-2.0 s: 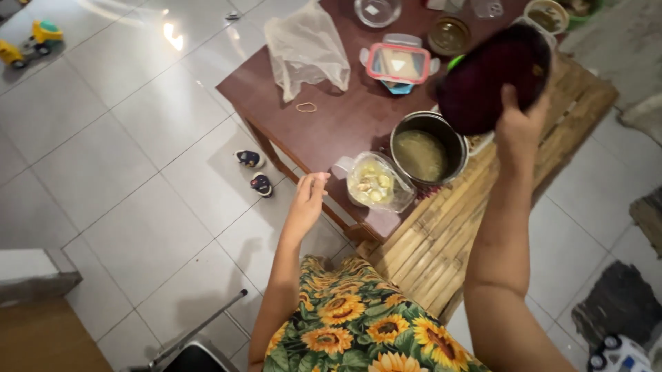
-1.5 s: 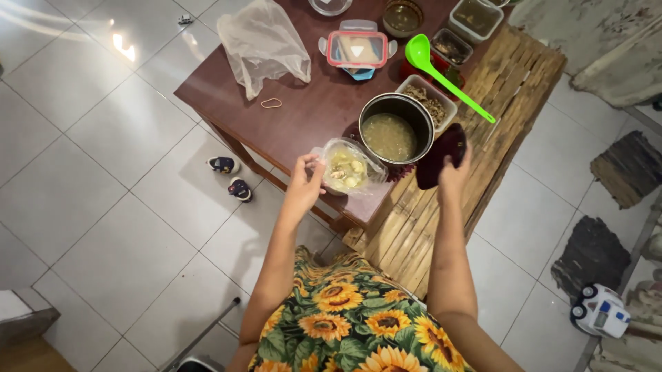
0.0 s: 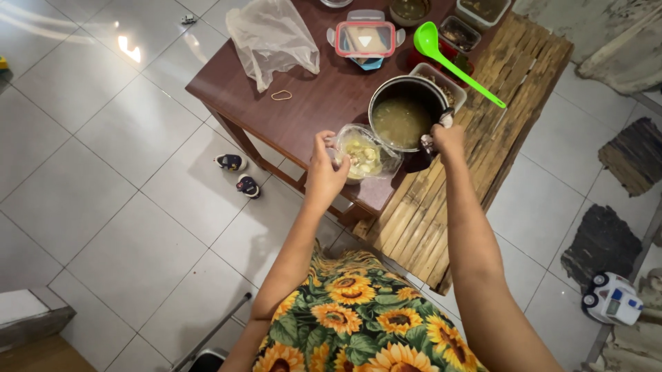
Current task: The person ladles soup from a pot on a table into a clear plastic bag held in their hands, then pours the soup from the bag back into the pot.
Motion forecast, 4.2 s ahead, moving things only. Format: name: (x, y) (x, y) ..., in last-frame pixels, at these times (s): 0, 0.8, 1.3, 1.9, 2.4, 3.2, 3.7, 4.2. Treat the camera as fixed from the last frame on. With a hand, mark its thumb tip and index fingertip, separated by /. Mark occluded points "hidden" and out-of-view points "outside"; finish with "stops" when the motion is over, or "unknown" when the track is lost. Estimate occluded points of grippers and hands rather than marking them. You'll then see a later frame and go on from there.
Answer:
dark patterned pot holder: (431, 142) (467, 105) (458, 103) (452, 105) stops
metal soup pot: (409, 114) (430, 74) (419, 76) (414, 77) (414, 81) (410, 78) stops
left hand: (349, 156)/(332, 135) (353, 145)/(359, 129) (353, 137)/(352, 122) (349, 129)/(354, 119) (351, 130)/(353, 117) stops
right hand: (436, 128)/(440, 130) (473, 84)/(476, 82) (465, 81)/(472, 78) (461, 82)/(472, 76) (459, 86)/(471, 77) (459, 84)/(467, 71) stops

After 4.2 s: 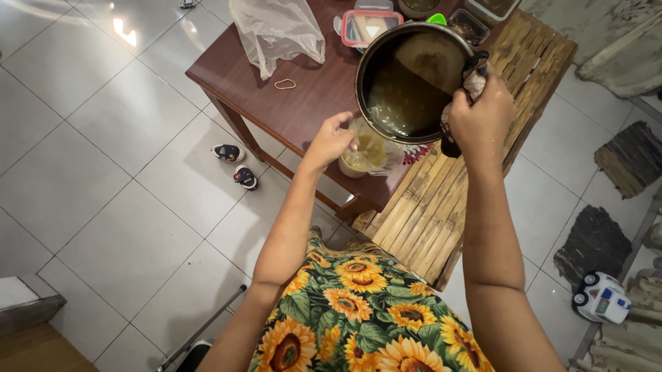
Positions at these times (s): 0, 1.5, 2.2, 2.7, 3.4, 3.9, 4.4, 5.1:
dark patterned pot holder: (454, 110) (454, 117) (437, 137) (427, 137) (440, 142) (460, 201) (421, 208) (421, 208)
metal soup pot: (417, 83) (421, 87) (418, 106) (414, 104) (425, 100) (434, 106) stops
clear plastic bag of soup: (369, 150) (370, 148) (361, 144) (371, 136) (377, 135) (386, 137) (391, 145) (382, 142)
left hand: (354, 132)/(351, 114) (352, 133)/(351, 113) (345, 132)/(355, 111) (353, 126)/(364, 106) (356, 127)/(368, 105) (367, 126)/(377, 105) (371, 133)/(383, 112) (382, 130)/(393, 119)
right hand: (464, 91)/(475, 69) (466, 96)/(475, 92) (446, 121)/(449, 124) (433, 125)/(433, 130) (449, 126)/(445, 134) (459, 189)/(471, 192) (411, 185)/(433, 149) (373, 143)/(397, 110)

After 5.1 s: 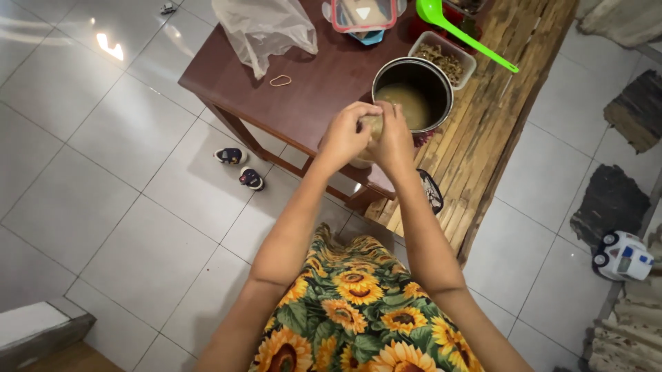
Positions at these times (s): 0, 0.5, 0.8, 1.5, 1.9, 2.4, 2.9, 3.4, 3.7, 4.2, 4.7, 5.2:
clear plastic bag of soup: (370, 134) (369, 138) (373, 142) (375, 144) (372, 150) (367, 151) (366, 152) (367, 152) (369, 151) (367, 147) (373, 147) (371, 142)
left hand: (368, 123)/(378, 111) (375, 143)/(358, 98) (388, 173)/(360, 112) (385, 177)/(367, 119) (364, 182)/(358, 130) (343, 126)/(343, 148) (340, 126)/(337, 148) (339, 123)/(336, 147) (345, 125)/(339, 148) (336, 119)/(334, 143) (344, 126)/(339, 147) (336, 117)/(336, 138)
right hand: (362, 136)/(382, 100) (375, 127)/(382, 117) (377, 128)/(384, 123) (380, 129)/(385, 124) (375, 133)/(377, 123) (368, 132)/(372, 123) (369, 129)/(369, 123) (371, 130)/(373, 123) (374, 125)/(374, 117) (375, 125)/(379, 118) (378, 120)/(378, 109) (379, 116)/(381, 110)

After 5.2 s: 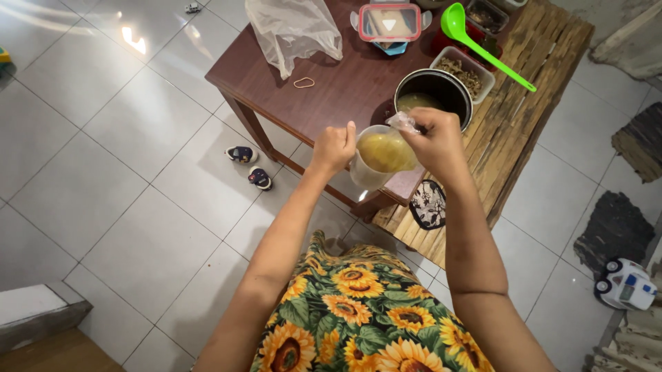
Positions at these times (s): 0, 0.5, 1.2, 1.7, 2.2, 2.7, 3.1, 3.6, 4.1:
clear plastic bag of soup: (387, 149) (389, 149) (397, 146) (396, 146) (402, 145) (406, 143) (406, 134) (404, 126) (403, 127)
left hand: (353, 123)/(350, 143) (352, 124)/(350, 149) (358, 125)/(355, 149) (352, 120)/(353, 141) (363, 127)/(357, 149) (372, 127)/(360, 149) (362, 120)/(358, 139) (354, 107)/(361, 123) (349, 114)/(354, 141)
right hand: (398, 124)/(399, 118) (402, 121)/(402, 121) (414, 112)/(417, 122) (419, 113)/(419, 121) (422, 99)/(422, 114) (426, 90)/(428, 110) (434, 83)/(429, 93) (438, 67)/(439, 89) (440, 67)/(439, 86)

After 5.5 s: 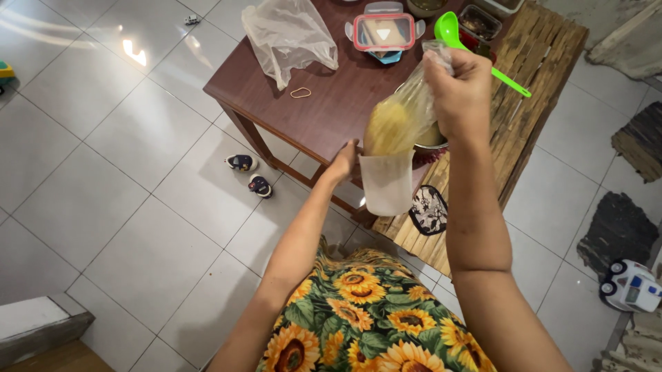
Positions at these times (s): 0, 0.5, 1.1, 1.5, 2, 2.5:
clear plastic bag of soup: (397, 121) (403, 122) (413, 124) (420, 167) (400, 176) (384, 164)
translucent plastic measuring jug: (387, 181) (381, 200) (319, 130) (318, 105) (318, 103) (312, 95)
left hand: (353, 138)/(370, 155) (351, 154)/(357, 169) (296, 123)/(299, 133) (311, 112)/(304, 116) (314, 116)/(306, 119) (304, 108)/(289, 104)
right hand: (426, 55)/(423, 74) (435, 48)/(430, 64) (451, 68)/(445, 76) (450, 123)/(453, 142) (412, 146)/(416, 155) (389, 134)/(389, 128)

